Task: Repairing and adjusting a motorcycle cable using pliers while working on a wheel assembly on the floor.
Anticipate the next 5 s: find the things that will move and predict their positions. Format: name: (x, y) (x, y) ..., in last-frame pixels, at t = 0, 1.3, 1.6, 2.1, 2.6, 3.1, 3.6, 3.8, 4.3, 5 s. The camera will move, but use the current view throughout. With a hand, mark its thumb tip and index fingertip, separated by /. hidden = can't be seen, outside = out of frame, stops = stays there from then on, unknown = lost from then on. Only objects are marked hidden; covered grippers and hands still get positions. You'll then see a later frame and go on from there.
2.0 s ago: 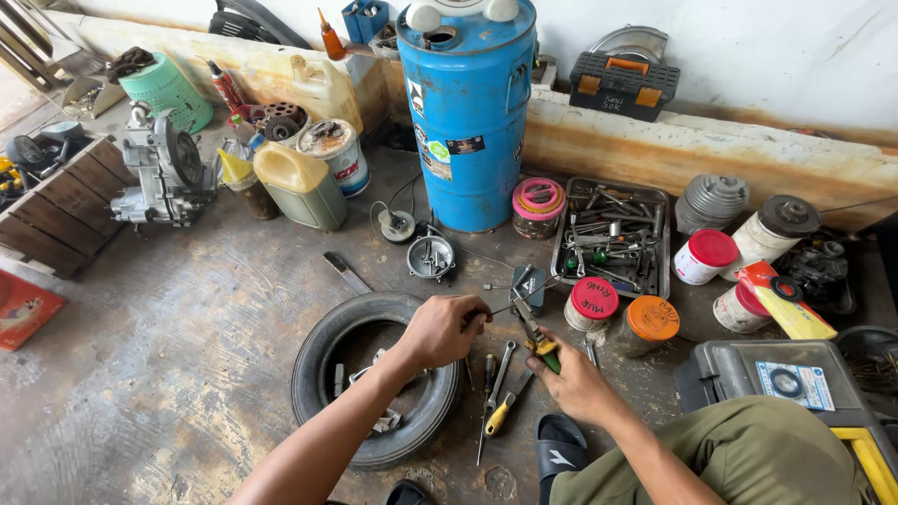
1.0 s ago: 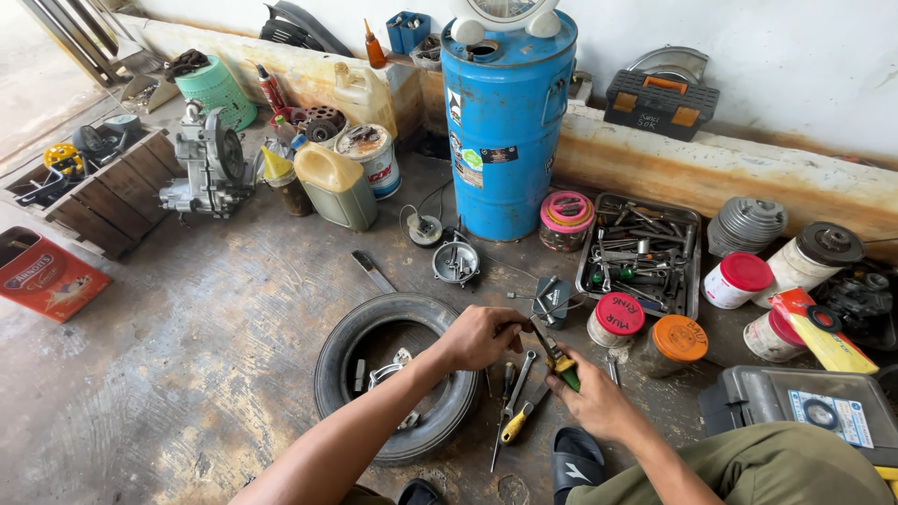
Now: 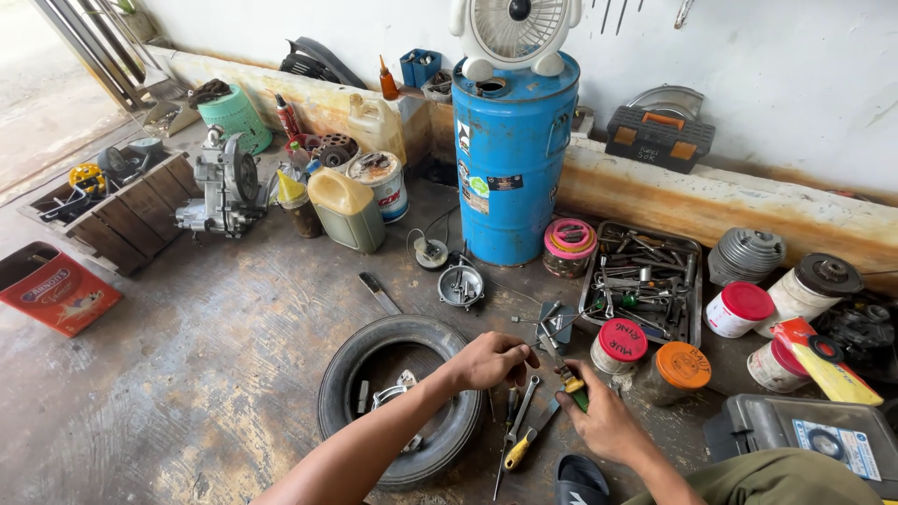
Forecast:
left hand: (526, 350)/(532, 371) (523, 351)/(526, 378) (526, 350)/(520, 375) (520, 354)/(517, 383) (519, 345)/(509, 372) (514, 353)/(505, 375) (519, 358)/(507, 378) (522, 360)/(510, 378) (518, 327)/(532, 347) (524, 357)/(529, 353)
right hand: (558, 394)/(560, 369) (563, 399)/(562, 364) (567, 402)/(566, 360) (585, 392)/(571, 353) (559, 401)/(556, 373) (569, 396)/(566, 371) (569, 392)/(575, 357) (578, 395)/(579, 351) (563, 397)/(562, 369) (567, 399)/(566, 369)

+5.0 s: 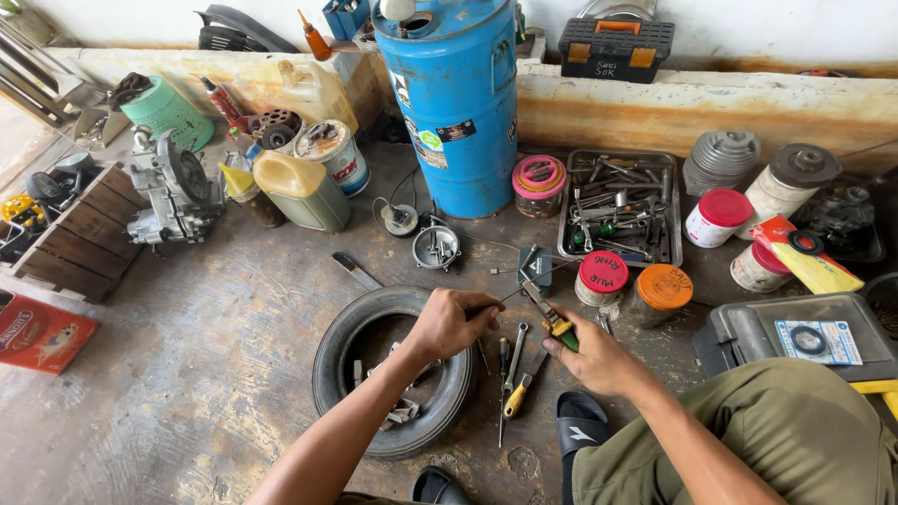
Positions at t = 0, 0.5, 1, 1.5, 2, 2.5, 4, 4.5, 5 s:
left hand: (495, 314)/(501, 309) (499, 302)/(515, 304) (493, 305)/(503, 296) (500, 310)/(510, 298) (507, 308)/(518, 298) (503, 308)/(514, 300) (494, 304)/(504, 294) (488, 307)/(496, 298) (484, 295)/(502, 312)
right hand: (548, 346)/(545, 315) (547, 345)/(542, 308) (547, 346)/(543, 314) (549, 340)/(544, 306) (543, 345)/(539, 308) (546, 346)/(538, 306) (547, 359)/(541, 333) (552, 352)/(545, 329) (549, 347)/(544, 325)

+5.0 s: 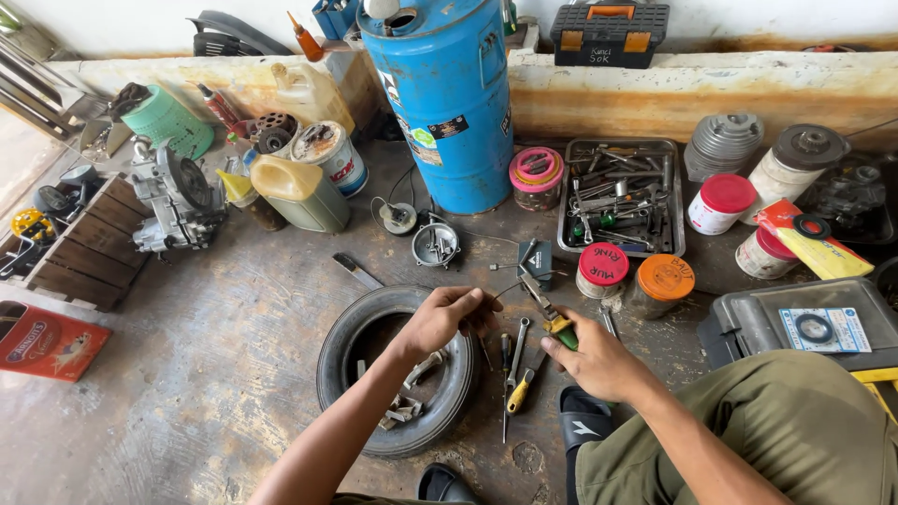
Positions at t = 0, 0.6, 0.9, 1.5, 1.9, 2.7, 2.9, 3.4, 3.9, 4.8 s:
yellow and green pliers: (557, 323) (556, 325) (562, 328) (569, 326) (569, 325) (567, 323) (564, 324) (569, 323) (583, 310) (586, 309)
thin steel motorcycle cable: (501, 293) (504, 292) (511, 301) (515, 302) (511, 300) (510, 293) (512, 297) (504, 290) (477, 271) (483, 282)
left hand: (479, 292)/(498, 309) (489, 305)/(502, 305) (501, 319)/(510, 315) (502, 318)/(512, 312) (492, 316)/(505, 313) (489, 311)/(503, 314) (495, 310)/(506, 309) (484, 300)/(495, 303) (462, 283)/(477, 288) (467, 296)/(478, 307)
right hand: (546, 343)/(542, 321) (552, 343)/(544, 314) (567, 348)/(549, 312) (571, 336)/(551, 292) (565, 348)/(549, 314) (563, 339)/(553, 304) (559, 342)/(551, 305) (558, 343)/(548, 324) (567, 327)/(557, 290) (568, 325)/(554, 304)

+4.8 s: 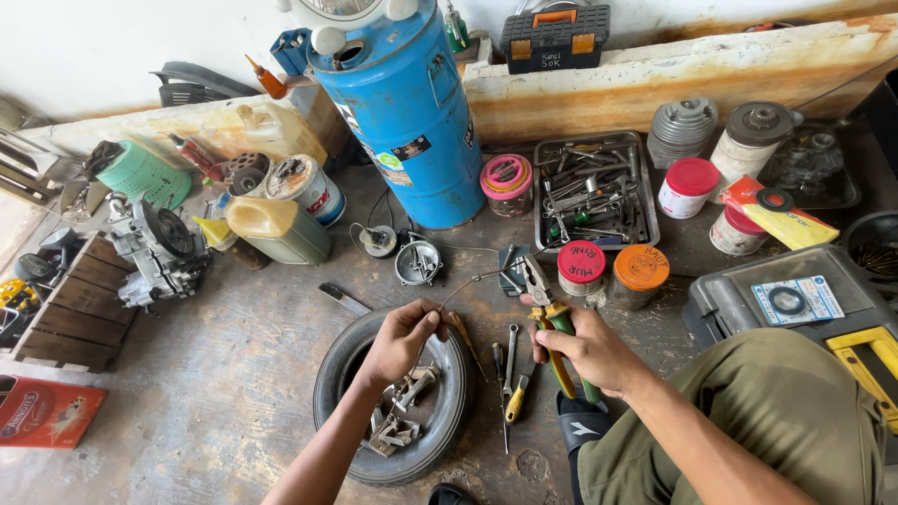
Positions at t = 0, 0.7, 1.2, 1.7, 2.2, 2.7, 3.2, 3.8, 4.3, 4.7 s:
yellow and green pliers: (550, 313) (534, 331) (529, 331) (532, 328) (536, 326) (537, 316) (538, 325) (533, 325) (530, 315) (537, 329)
thin steel motorcycle cable: (450, 297) (475, 291) (481, 290) (483, 290) (486, 293) (485, 293) (482, 289) (482, 292) (485, 290) (476, 286)
left hand: (436, 314)/(448, 323) (460, 305)/(468, 299) (468, 307)/(477, 291) (468, 309)/(476, 295) (479, 303)/(487, 318) (477, 300)/(487, 319) (471, 302)/(482, 315) (468, 303)/(485, 309) (475, 302)/(491, 307) (457, 302)/(484, 297)
right hand: (534, 330)/(520, 311) (526, 360)/(512, 348) (520, 361)/(510, 359) (524, 358)/(513, 352) (530, 346)/(513, 306) (542, 334)/(524, 280) (524, 345)/(514, 309) (521, 343)/(508, 313) (530, 334)/(524, 289) (526, 353)/(514, 344)

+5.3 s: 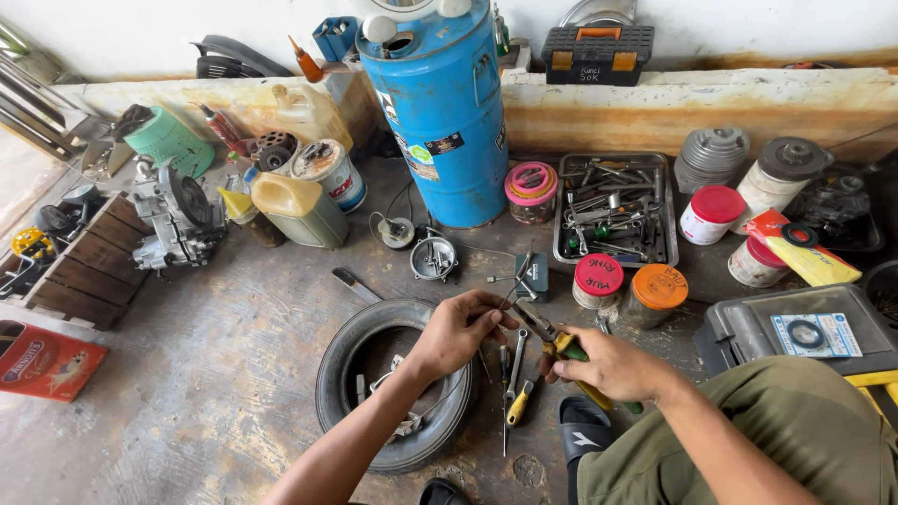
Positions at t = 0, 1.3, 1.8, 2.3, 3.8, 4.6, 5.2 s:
yellow and green pliers: (558, 344) (572, 336) (569, 338) (580, 333) (564, 336) (569, 327) (562, 346)
thin steel motorcycle cable: (504, 302) (522, 315) (519, 316) (504, 308) (510, 311) (488, 299) (519, 314)
left hand: (494, 315)/(510, 307) (506, 316)/(525, 336) (514, 322)/(512, 344) (498, 312)/(496, 329) (494, 311)/(503, 343) (480, 311)/(497, 315) (506, 327)/(514, 325)
right hand: (557, 367)/(545, 358) (565, 357)/(559, 354) (570, 350)/(556, 313) (561, 350)/(551, 345) (548, 346)/(541, 324) (558, 348)/(548, 340) (555, 368)/(552, 369)

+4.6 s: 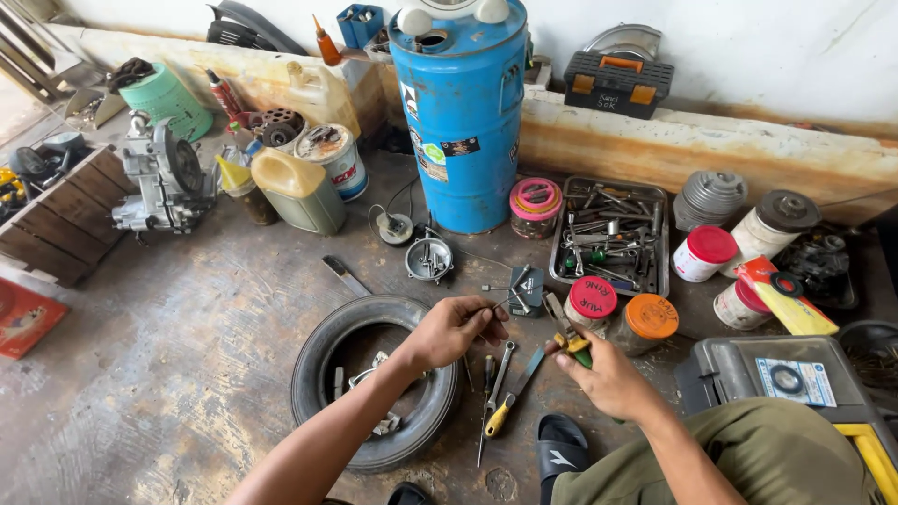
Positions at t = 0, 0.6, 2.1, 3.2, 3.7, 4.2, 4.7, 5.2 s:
yellow and green pliers: (572, 341) (561, 359) (559, 354) (551, 352) (551, 347) (552, 343) (552, 330) (552, 324)
thin steel motorcycle cable: (498, 303) (524, 322) (518, 321) (501, 339) (500, 333) (506, 334) (491, 333) (471, 341)
left hand: (488, 314)/(504, 320) (510, 334)/(517, 333) (506, 329)/(525, 334) (499, 339)/(500, 338) (497, 334)/(497, 335) (502, 338)/(502, 337) (408, 311)/(428, 313) (460, 358)/(453, 336)
right hand: (560, 360)/(549, 351) (553, 380)/(549, 380) (554, 371)/(544, 333) (555, 372)/(549, 346) (555, 364)/(547, 334) (560, 363)/(548, 333) (556, 352)/(544, 322) (554, 348)/(548, 323)

